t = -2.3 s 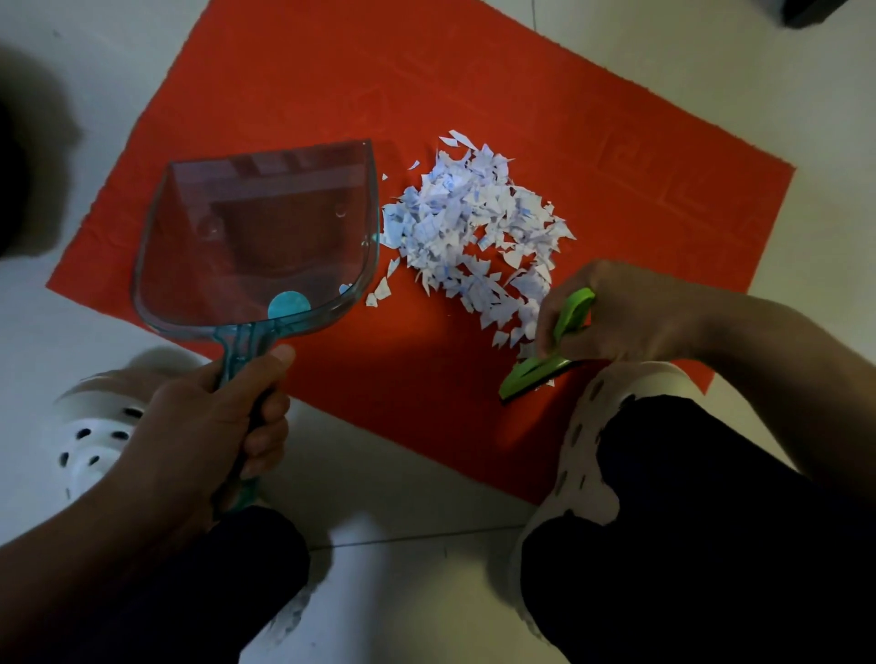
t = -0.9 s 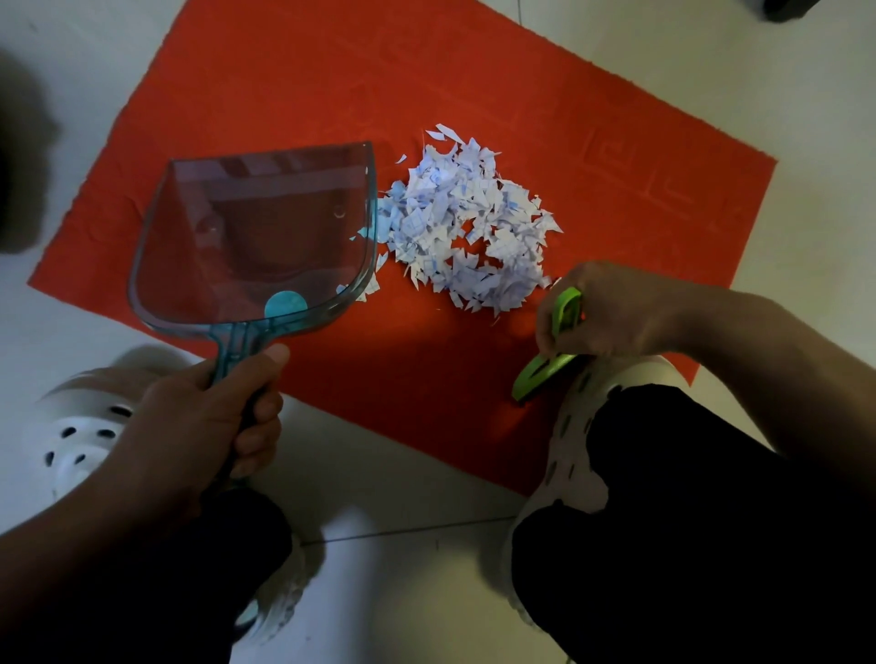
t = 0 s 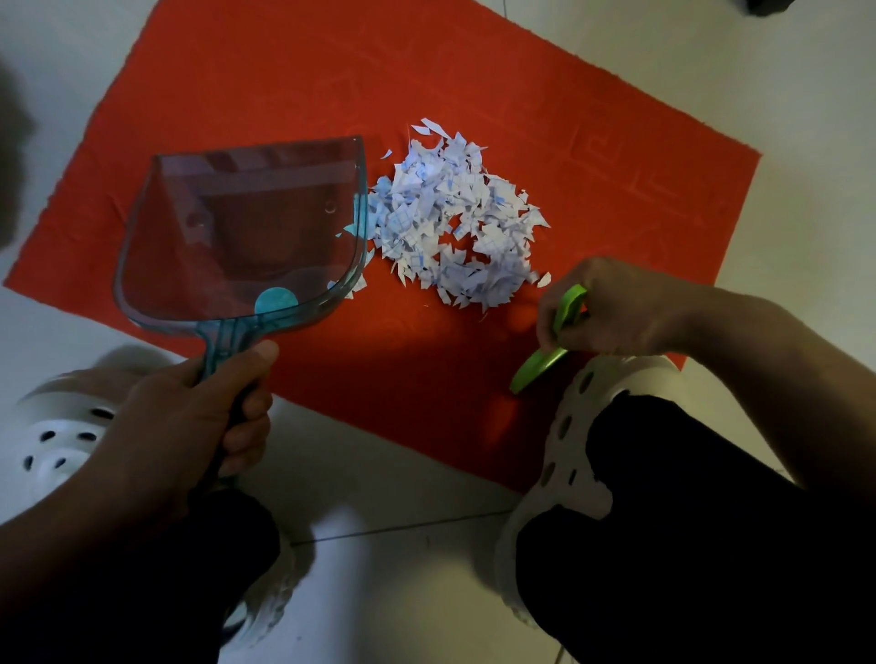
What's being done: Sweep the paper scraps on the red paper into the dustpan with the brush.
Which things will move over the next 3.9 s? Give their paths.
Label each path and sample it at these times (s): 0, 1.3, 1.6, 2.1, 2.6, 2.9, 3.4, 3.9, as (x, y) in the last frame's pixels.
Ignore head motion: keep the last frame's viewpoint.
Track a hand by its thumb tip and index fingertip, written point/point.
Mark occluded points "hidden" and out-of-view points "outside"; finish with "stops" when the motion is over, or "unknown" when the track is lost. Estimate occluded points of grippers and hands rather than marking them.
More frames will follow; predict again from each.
translucent teal dustpan: (244, 248) (239, 250) (237, 250) (231, 251) (226, 249) (221, 245) (206, 241) (181, 237)
small green hand brush: (550, 345) (594, 267) (592, 255) (564, 216) (538, 179) (531, 122) (508, 150) (365, 299)
pile of white paper scraps: (450, 218) (450, 218) (450, 218) (450, 218) (450, 218) (450, 218) (428, 209) (421, 193)
left hand: (283, 339)/(248, 401) (275, 347)/(248, 404) (284, 342)/(246, 408) (268, 349)/(243, 404) (263, 348)/(239, 406) (263, 343)/(240, 402) (249, 340)/(231, 396) (227, 337)/(213, 384)
right hand: (552, 341)/(542, 350) (620, 239)/(601, 241) (609, 214)/(601, 222) (579, 173)/(570, 180) (546, 136)/(546, 154) (546, 97)/(534, 94) (539, 127)/(514, 116) (370, 281)/(356, 276)

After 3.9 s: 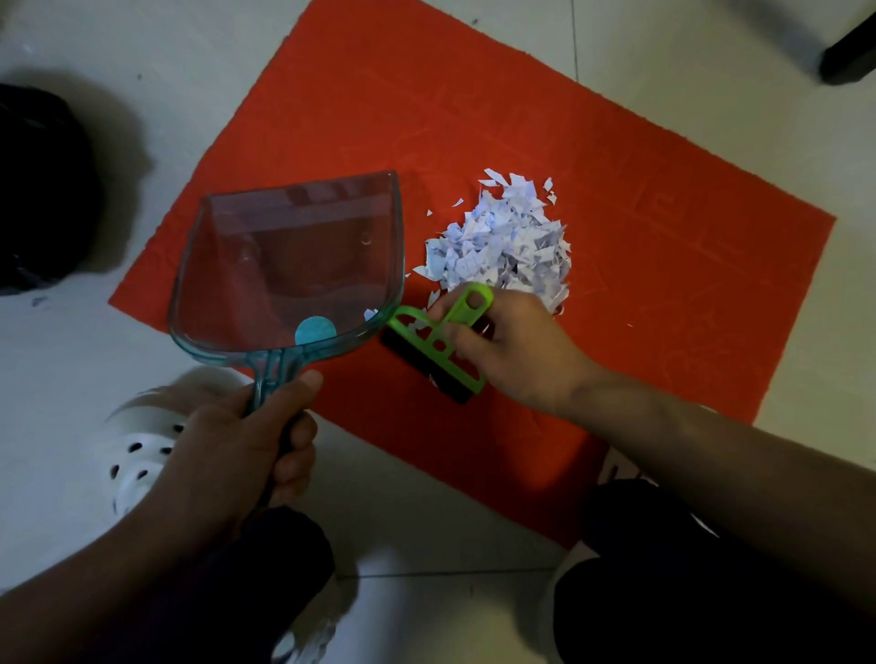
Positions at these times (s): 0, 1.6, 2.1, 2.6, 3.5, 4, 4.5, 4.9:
translucent teal dustpan: (289, 278) (299, 310) (352, 378) (378, 387) (392, 371) stops
small green hand brush: (438, 342) (517, 296) (607, 296) (628, 295) (541, 316) (585, 305) (568, 315) (524, 323)
pile of white paper scraps: (501, 246) (496, 235) (500, 257) (500, 257) (490, 263) (466, 277) stops
left hand: (319, 373)/(298, 415) (294, 412)/(254, 479) (302, 498)/(284, 504) (370, 599)/(301, 517) (351, 472)/(324, 492) (348, 471)/(319, 495) stops
right hand: (444, 325)/(431, 319) (533, 283)/(523, 275) (644, 277)/(625, 270) (647, 274)/(634, 266) (544, 296)/(539, 295) (594, 283)/(588, 281) (589, 297)/(573, 292) (544, 304)/(530, 294)

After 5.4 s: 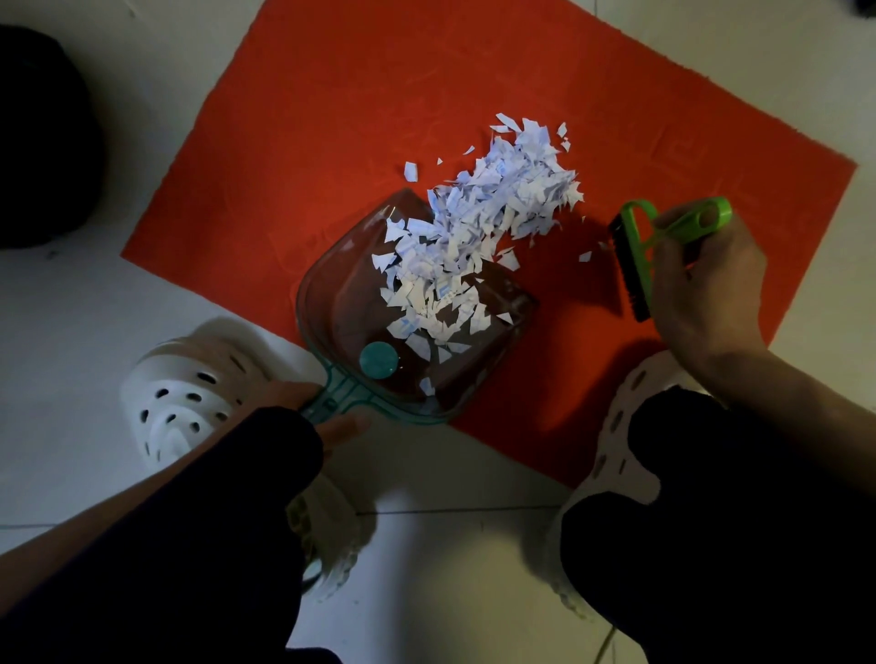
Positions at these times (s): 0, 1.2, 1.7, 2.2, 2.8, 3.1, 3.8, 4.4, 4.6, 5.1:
small green hand brush: (643, 252) (631, 239) (611, 249) (593, 252) (567, 246) (608, 233) (537, 259) (636, 258) (571, 260) (594, 202)
right hand: (673, 231)/(659, 226) (654, 217)/(643, 209) (653, 235)/(625, 222) (625, 241)/(603, 230) (600, 230)/(575, 218) (629, 205)/(613, 205) (547, 242)/(537, 242) (657, 238)/(644, 231) (601, 244)/(581, 233) (605, 192)/(600, 186)

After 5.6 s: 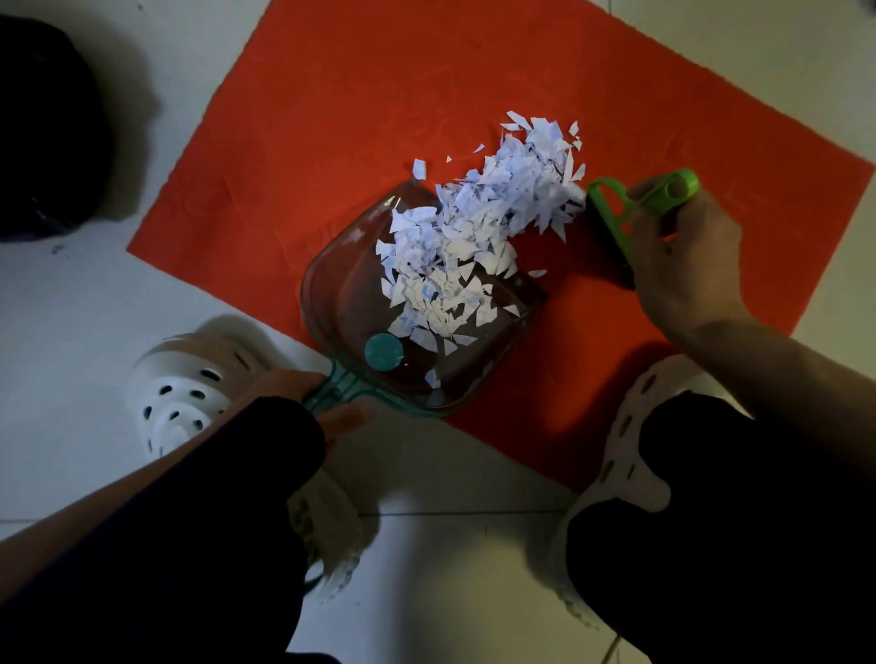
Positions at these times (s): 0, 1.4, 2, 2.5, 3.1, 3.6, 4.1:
small green hand brush: (627, 216) (587, 206) (580, 214) (566, 227) (576, 215) (617, 124) (605, 124)
pile of white paper scraps: (472, 227) (468, 229) (464, 233) (452, 243) (450, 238) stops
left hand: (373, 396)/(334, 428) (374, 395)/(335, 426) (374, 394)/(333, 430) (372, 394)/(335, 425) (369, 393)/(334, 421) (370, 378)/(329, 410) (368, 379)/(325, 411)
right hand: (644, 197)/(634, 194) (600, 183)/(590, 186) (593, 202)/(582, 195) (597, 202)/(571, 198) (615, 183)/(583, 186) (640, 109)/(626, 116) (635, 101)/(620, 100)

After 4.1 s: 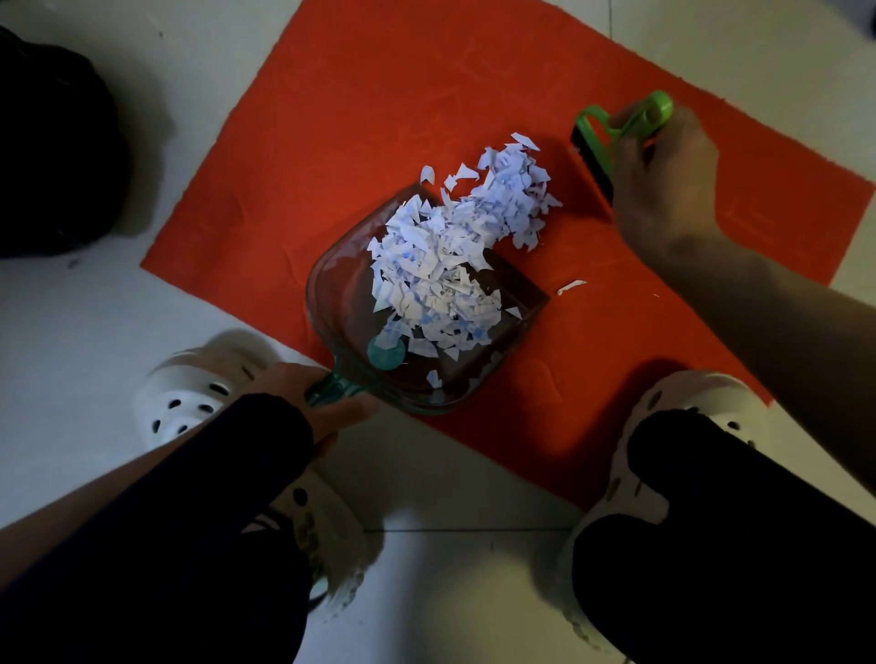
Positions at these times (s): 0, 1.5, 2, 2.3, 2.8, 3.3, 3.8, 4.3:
small green hand brush: (608, 146) (521, 163) (437, 167) (510, 195) (560, 189) (557, 222) (559, 228) (538, 233)
pile of white paper scraps: (450, 253) (446, 256) (438, 262) (440, 266) (444, 264) (443, 265) (444, 270) (419, 280)
right hand: (637, 125)/(622, 123) (554, 152)/(520, 155) (470, 166)/(436, 165) (542, 185)/(511, 193) (594, 191)/(564, 176) (575, 220)/(558, 208) (574, 223)/(564, 214) (563, 226)/(545, 216)

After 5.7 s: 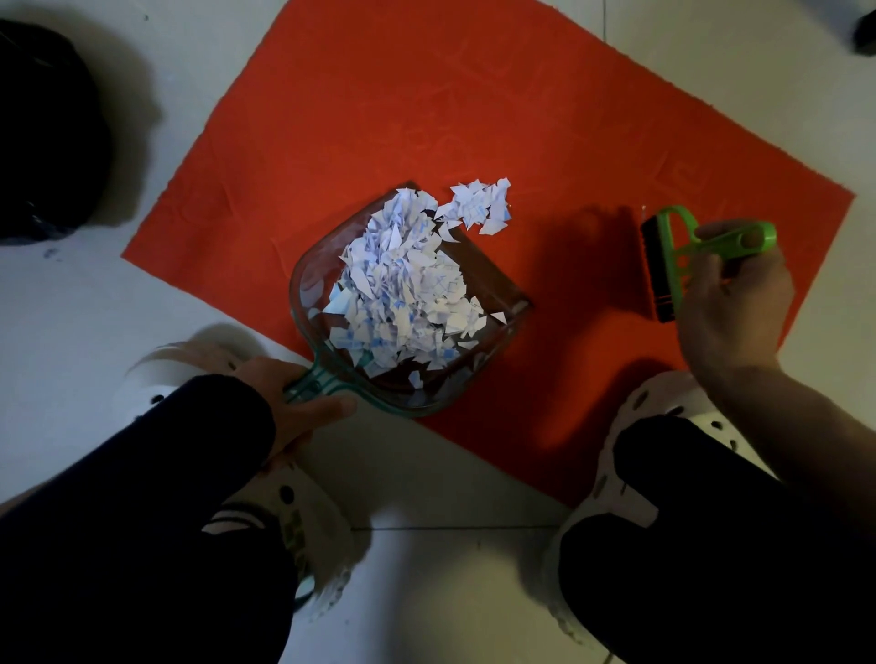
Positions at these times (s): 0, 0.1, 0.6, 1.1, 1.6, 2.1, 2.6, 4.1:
small green hand brush: (680, 256) (665, 256) (673, 248) (615, 225) (540, 221) (503, 220) (480, 194) (503, 173)
right hand: (717, 254)/(699, 233) (690, 258)/(674, 237) (706, 249)/(687, 231) (644, 220)/(624, 205) (567, 216)/(546, 202) (535, 197)/(518, 193) (503, 191)/(484, 188) (523, 155)/(505, 160)

